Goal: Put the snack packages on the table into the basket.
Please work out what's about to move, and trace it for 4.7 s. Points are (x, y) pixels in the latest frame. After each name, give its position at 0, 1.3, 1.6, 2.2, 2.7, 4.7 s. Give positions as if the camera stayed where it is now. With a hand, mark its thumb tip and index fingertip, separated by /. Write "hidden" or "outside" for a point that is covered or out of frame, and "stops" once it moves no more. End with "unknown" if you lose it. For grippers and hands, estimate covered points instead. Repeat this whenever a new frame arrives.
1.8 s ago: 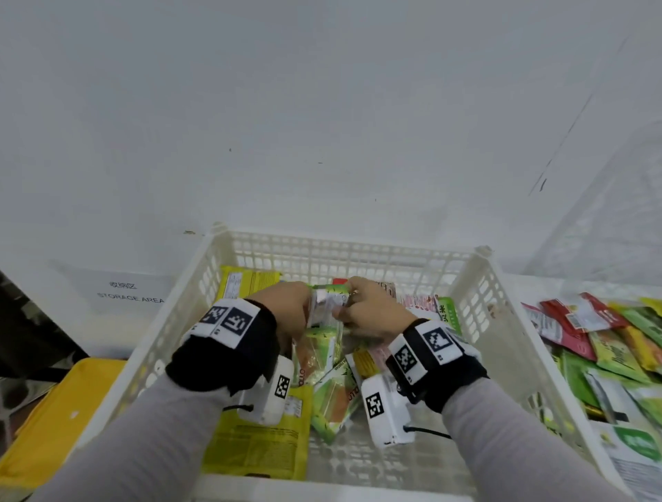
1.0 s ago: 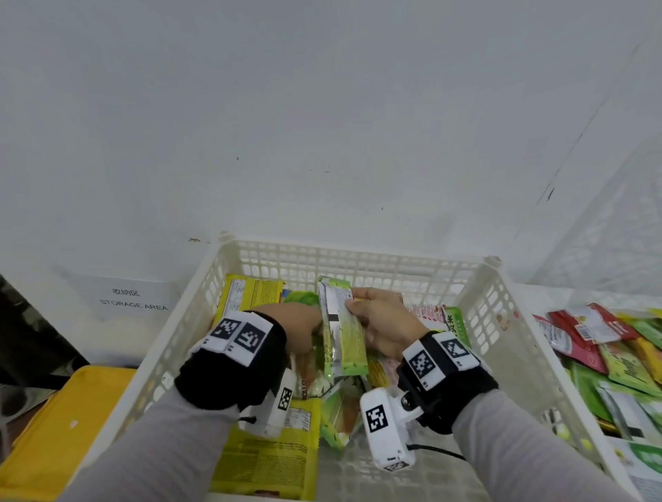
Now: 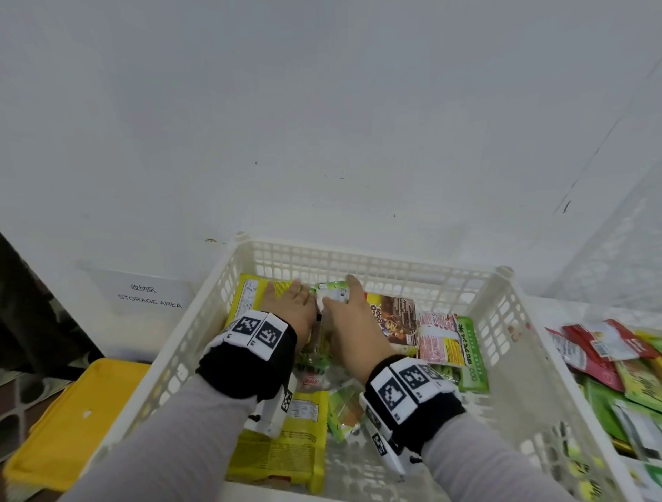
green Pandan wafer packet, silver seam: (331, 300) (332, 320) stops
green Pandan wafer packet: (310, 336) (305, 318) stops
green Pandan wafer packet: (344, 412) (362, 405) (387, 394) (380, 411) (389, 392) hidden
pink and yellow snack sachet: hidden (420, 411) (460, 328) (442, 327) (442, 326) hidden
left hand: (300, 326)/(312, 287) (354, 399)/(373, 378) (380, 394)/(392, 374) (353, 385)/(389, 386) (399, 467)/(410, 409) outside
right hand: (338, 332)/(322, 309) (421, 394)/(443, 390) (479, 315)/(482, 301) (436, 343)/(447, 314) (435, 341)/(446, 310) outside

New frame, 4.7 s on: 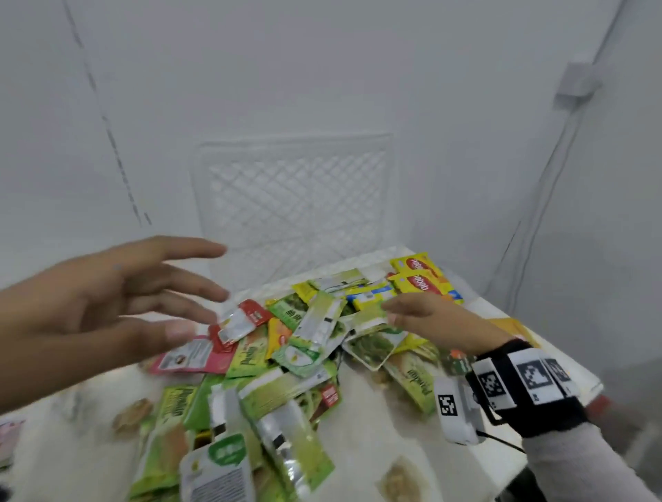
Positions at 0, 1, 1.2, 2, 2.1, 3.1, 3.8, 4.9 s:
yellow Nabati wafer pack: (422, 287) (431, 279) (428, 266) (363, 362) (355, 365) (350, 331) (296, 324) outside
yellow Nabati wafer pack: (416, 266) (426, 239) (411, 234) hidden hidden (388, 305) (322, 276) outside
yellow Nabati wafer pack, barcode side: (370, 295) (386, 302) (371, 296) (255, 352) (247, 365) (318, 299) (251, 271) outside
left hand: (195, 335)/(225, 259) (381, 302)/(367, 285) (374, 286)/(364, 291) (201, 352)/(171, 338) (205, 374)/(170, 350) (315, 298)/(317, 307) (246, 281)/(245, 299) outside
right hand: (386, 318)/(377, 308) (425, 268)/(424, 270) (429, 251)/(416, 256) (349, 359)/(349, 355) (340, 363)/(343, 358) (346, 313)/(330, 315) (295, 274)/(282, 279) outside

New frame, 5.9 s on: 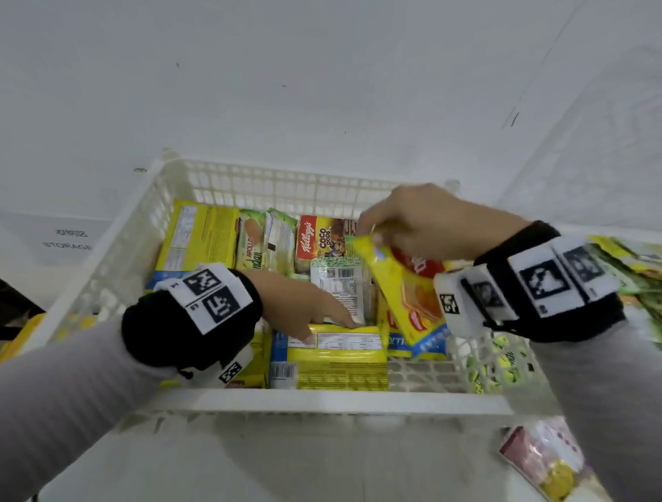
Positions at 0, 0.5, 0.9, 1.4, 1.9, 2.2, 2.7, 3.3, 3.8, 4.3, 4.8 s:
yellow Nabati wafer pack: (409, 295) (404, 362) stops
yellow Nabati wafer pack: (403, 336) (403, 336) (403, 336) (403, 336) (403, 336) (403, 336) (398, 281) (386, 283) (391, 278) stops
yellow Nabati wafer pack, barcode side: (329, 357) (307, 357) stops
white and green seaweed sachet: (338, 288) (338, 288) (340, 295) (322, 257) (304, 289) (308, 291) stops
green Pandan wafer packet, silver seam: (363, 255) (363, 255) (360, 266) (361, 252) (348, 285) stops
pink and yellow snack sachet: (545, 457) (545, 457) (545, 457) (545, 457) (545, 457) (545, 457) (545, 457) (545, 457) (545, 457) (545, 457) (560, 418)
left hand: (318, 341)/(359, 321) (301, 345)/(311, 337) (335, 258)/(346, 234) (317, 225)/(318, 217) (292, 260)/(303, 243) (323, 259)/(338, 233) (334, 327)/(370, 267) (332, 333)/(356, 259) (356, 310)/(365, 259) (589, 371)/(538, 295) (623, 478)/(597, 378)
right hand: (377, 232)/(349, 241) (377, 349)/(329, 345) (364, 250)/(352, 229) (370, 233)/(373, 221) (347, 254)/(334, 250) (353, 260)/(350, 229) (399, 271)/(395, 248) (373, 270)/(383, 233) (376, 254)/(390, 213) (584, 211)/(550, 163) (659, 397)/(629, 346)

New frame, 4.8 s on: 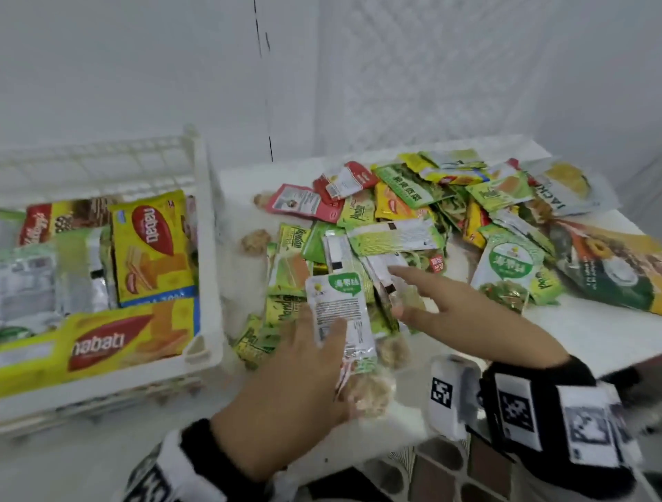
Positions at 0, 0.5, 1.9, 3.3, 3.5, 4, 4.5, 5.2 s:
pink and yellow snack sachet: (308, 350) (300, 313) (298, 242) (253, 115) (147, 69) outside outside outside
white and green seaweed sachet: (340, 319) (340, 319) (323, 266) (315, 150) (244, 118) (6, 195) outside outside
green vegetable snack pouch: hidden hidden (341, 207) (403, 139) (399, 96) (18, 49) (50, 189) outside
green Pandan wafer packet: (290, 259) (290, 259) hidden (305, 224) (227, 211) outside outside outside
green Pandan wafer packet, silver seam: (388, 285) (388, 285) (362, 243) (384, 193) (371, 160) (102, 161) (109, 257) (109, 257)
left hand: (361, 394)/(346, 303) (321, 345)/(286, 254) (328, 240)/(313, 227) (278, 101)/(256, 92) (175, 46)/(176, 44) outside outside outside
right hand: (387, 306)/(381, 261) (389, 303)/(365, 213) (349, 235)/(323, 182) (377, 169)/(375, 144) (362, 128)/(364, 92) (24, 117)/outside (15, 152)/outside (26, 262)/(43, 227)

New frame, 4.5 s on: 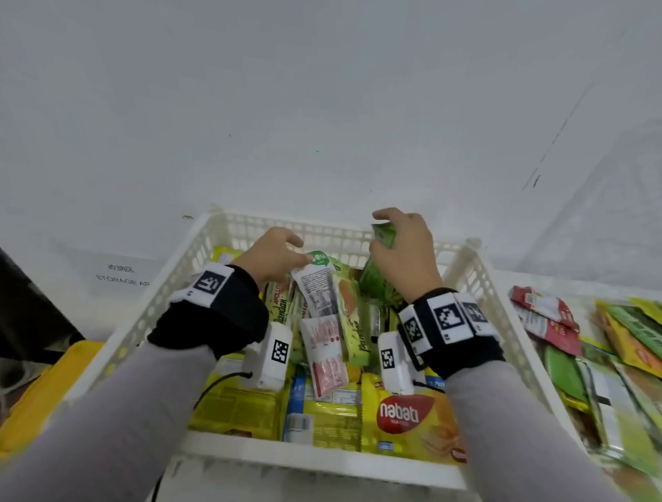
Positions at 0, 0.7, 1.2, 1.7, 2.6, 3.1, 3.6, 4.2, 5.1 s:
white and green seaweed sachet: (318, 287) (290, 224) (222, 369) (219, 380) (213, 399) (203, 400) stops
green vegetable snack pouch: (381, 267) (372, 255) stops
green Pandan wafer packet: hidden (356, 337) (335, 318) (265, 381) (250, 400) stops
green Pandan wafer packet: (279, 298) (279, 298) (279, 298) (279, 298) (279, 298) (279, 298) (262, 245) (246, 260) (222, 281)
green Pandan wafer packet: (352, 316) (352, 316) (352, 316) (352, 316) (352, 316) (352, 316) (352, 316) (327, 285) (316, 293)
left hand: (314, 258)/(302, 247) (270, 197)/(270, 201) (177, 369)/(202, 368) (223, 389)/(241, 397) (230, 377)/(229, 370) (319, 253)/(318, 258) (273, 251)/(258, 219) (220, 285)/(239, 264) (283, 334)/(299, 289)
right hand: (378, 239)/(373, 210) (335, 314)/(341, 286) (334, 271)/(346, 277) (265, 352)/(260, 320) (282, 331)/(269, 301) (321, 306)/(337, 269) (308, 265)/(294, 238) (343, 256)/(332, 254) (324, 296)/(328, 281)

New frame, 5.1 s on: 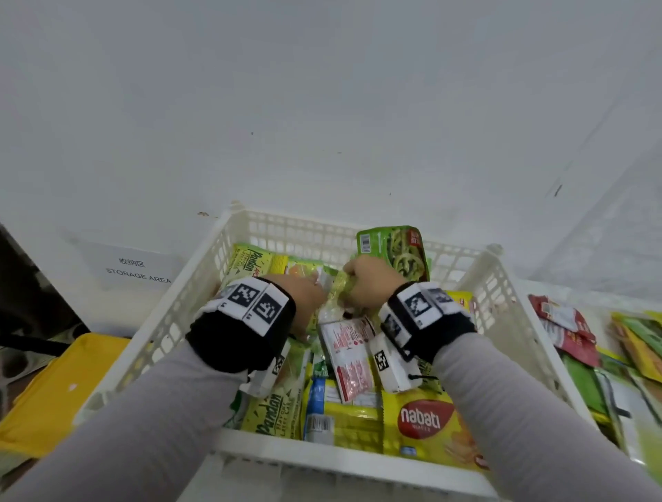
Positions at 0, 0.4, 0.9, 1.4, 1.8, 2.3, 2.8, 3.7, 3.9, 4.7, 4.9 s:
pink and yellow snack sachet: (349, 358) (354, 363) (335, 294) (347, 312) (364, 357) (370, 385) (349, 375) stops
green vegetable snack pouch: (393, 254) (393, 254) (393, 254) (393, 254) (393, 265) (397, 237) (368, 301) stops
green Pandan wafer packet: (336, 295) hidden hidden hidden hidden (397, 278) stops
green Pandan wafer packet, silver seam: hidden (412, 284) (369, 394) (378, 430) (388, 432) stops
green Pandan wafer packet: (434, 347) (434, 347) (434, 347) (434, 347) (434, 347) (434, 347) (434, 347) (434, 347) (434, 347) (473, 312) (453, 335)
left hand: (302, 335)/(317, 290) (370, 339)/(363, 319) (346, 279)/(344, 267) (338, 297)/(362, 289) (343, 343)/(368, 342) (350, 394)/(385, 352) (361, 329)/(367, 289) (368, 345)/(385, 292) (370, 337)/(385, 293) (372, 342)/(385, 297) (378, 343)/(384, 291)
right hand: (343, 298)/(346, 283) (418, 277)/(405, 265) (378, 377)/(370, 357) (385, 410)/(371, 415) (412, 250)/(409, 241) (417, 237)/(416, 234) (373, 308)/(383, 311) (405, 281)/(404, 280) (426, 281)/(426, 273) (456, 272)/(450, 262) (440, 312)/(439, 284)

